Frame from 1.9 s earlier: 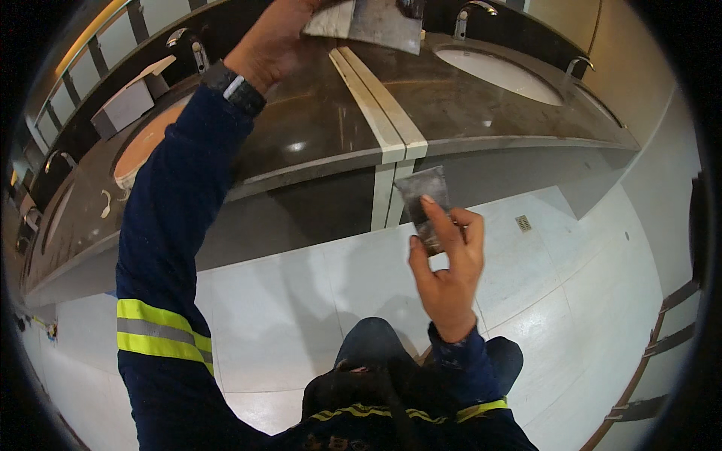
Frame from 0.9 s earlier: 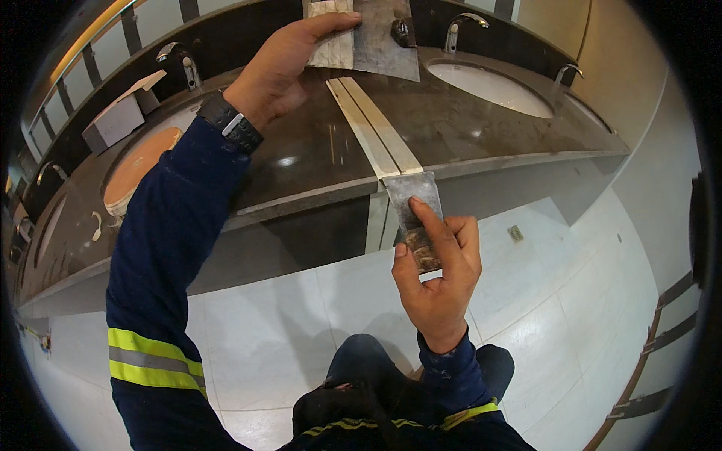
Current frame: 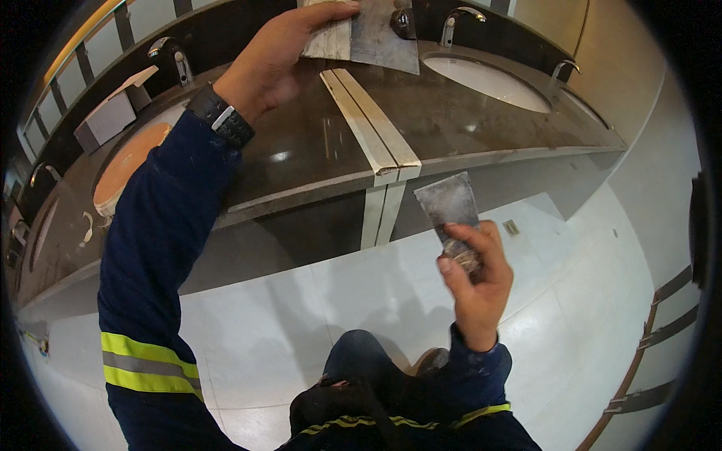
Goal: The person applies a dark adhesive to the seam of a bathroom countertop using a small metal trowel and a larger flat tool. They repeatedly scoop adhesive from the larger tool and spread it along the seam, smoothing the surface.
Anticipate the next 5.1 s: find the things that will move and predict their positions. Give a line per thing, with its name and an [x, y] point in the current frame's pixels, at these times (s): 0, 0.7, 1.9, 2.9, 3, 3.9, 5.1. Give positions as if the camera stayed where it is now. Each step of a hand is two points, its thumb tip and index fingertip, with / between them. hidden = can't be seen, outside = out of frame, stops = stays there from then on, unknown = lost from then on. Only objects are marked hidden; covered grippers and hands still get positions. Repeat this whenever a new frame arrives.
wide metal scraper with taped grip: [363, 30] [410, 37] [381, 26] [379, 46] [379, 48] [384, 43] hidden
small metal putty knife: [453, 220] [479, 85] [493, 153] [444, 186] [449, 198] [457, 139] [425, 160]
left hand: [345, 10]/[362, 17] [388, 6]/[411, 21] outside/[377, 4] unknown
right hand: [442, 261]/[448, 227] [494, 73]/[480, 47] [515, 160]/[508, 142] [456, 207]/[454, 186] [448, 218]/[453, 192] [481, 173]/[460, 131] [447, 169]/[433, 147]

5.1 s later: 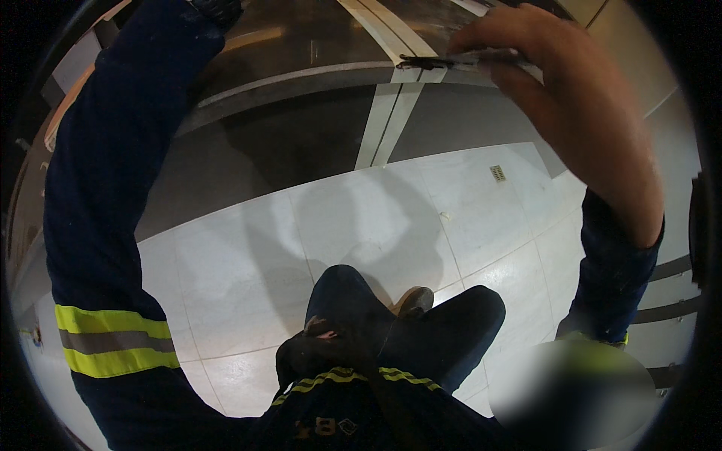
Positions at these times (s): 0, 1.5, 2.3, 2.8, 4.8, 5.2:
small metal putty knife: [465, 61] [475, 129] [413, 111] [443, 129] [443, 38] [449, 50]
right hand: [493, 75]/[475, 49] [480, 154]/[505, 121] [418, 117]/[411, 111] [446, 150]/[454, 116] [472, 38]/[460, 33] [481, 61]/[467, 47]

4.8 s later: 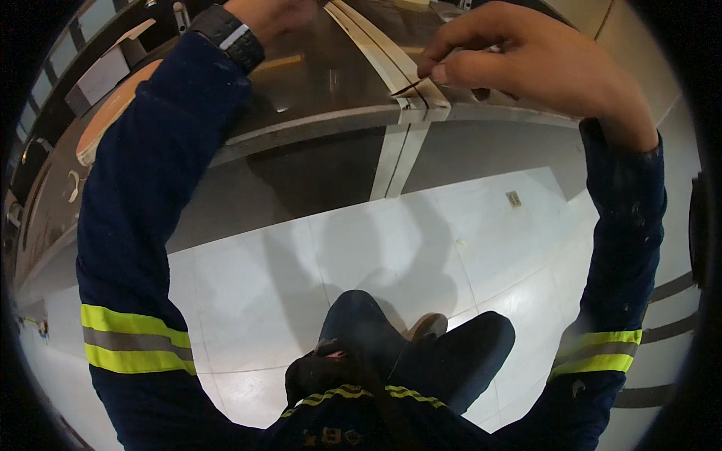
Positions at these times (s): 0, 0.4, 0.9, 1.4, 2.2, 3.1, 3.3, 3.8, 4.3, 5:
small metal putty knife: [434, 77] [438, 89] [488, 101] [457, 115] [467, 166] [427, 151] [421, 144] [495, 151] [448, 72] [438, 75]
right hand: [457, 76]/[451, 68] [463, 100]/[456, 82] [494, 142]/[476, 99] [475, 140]/[441, 101] [448, 194]/[463, 147] [404, 171]/[432, 131] [397, 164]/[428, 123] [479, 185]/[485, 133] [473, 90]/[436, 68] [475, 82]/[433, 67]

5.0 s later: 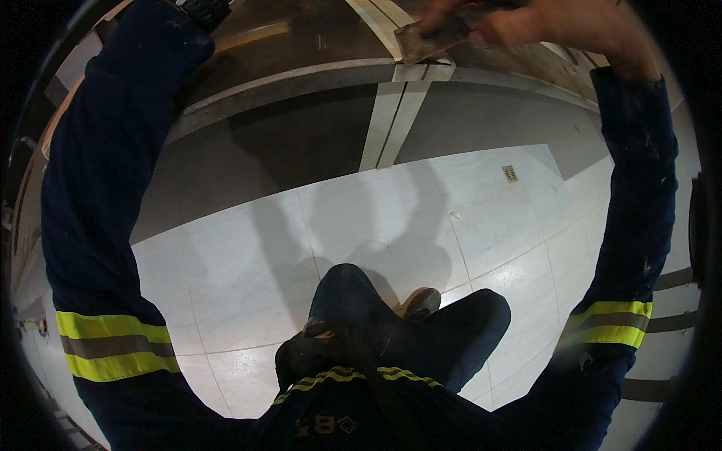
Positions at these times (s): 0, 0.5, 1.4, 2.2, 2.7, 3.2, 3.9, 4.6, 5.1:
small metal putty knife: [443, 34] [463, 41] [497, 64] [473, 124] [512, 67] [482, 45] [483, 77] [445, 116] [440, 122]
right hand: [487, 44]/[437, 26] [494, 52]/[449, 36] [510, 92]/[498, 51] [447, 135]/[478, 94] [517, 76]/[492, 53] [504, 56]/[469, 39] [504, 91]/[469, 68] [465, 133]/[455, 94] [455, 147]/[447, 98]

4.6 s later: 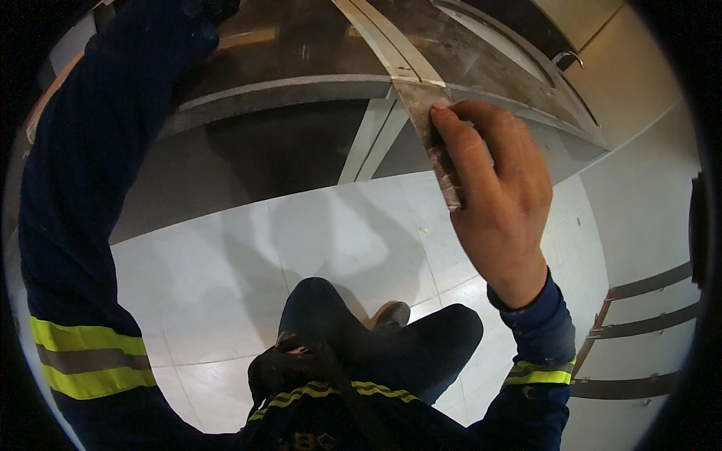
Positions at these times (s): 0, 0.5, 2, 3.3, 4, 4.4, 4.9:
small metal putty knife: [431, 135] [425, 140] [419, 144] [430, 29] [457, 73] [481, 131] [445, 128]
right hand: [447, 151]/[442, 114] [437, 165]/[434, 118] [436, 169]/[431, 121] [476, 46]/[453, 45] [486, 83]/[458, 68] [498, 142]/[484, 112] [464, 139]/[455, 105]

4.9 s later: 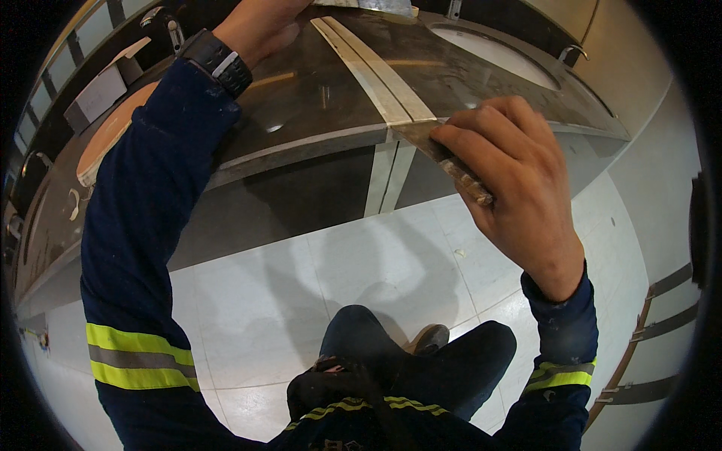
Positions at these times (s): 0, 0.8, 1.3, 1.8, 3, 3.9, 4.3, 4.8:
wide metal scraper with taped grip: [372, 5] [374, 7] [365, 4] [386, 7] [363, 3] hidden hidden [394, 16]
small metal putty knife: [442, 158] [429, 168] [414, 205] [481, 135] [498, 135] [443, 107] [467, 127] [462, 175]
right hand: [463, 165]/[446, 136] [449, 180]/[437, 145] [436, 213]/[426, 180] [496, 136]/[477, 112] [507, 153]/[486, 129] [465, 114]/[444, 95] [489, 139]/[456, 122] [481, 186]/[458, 158]

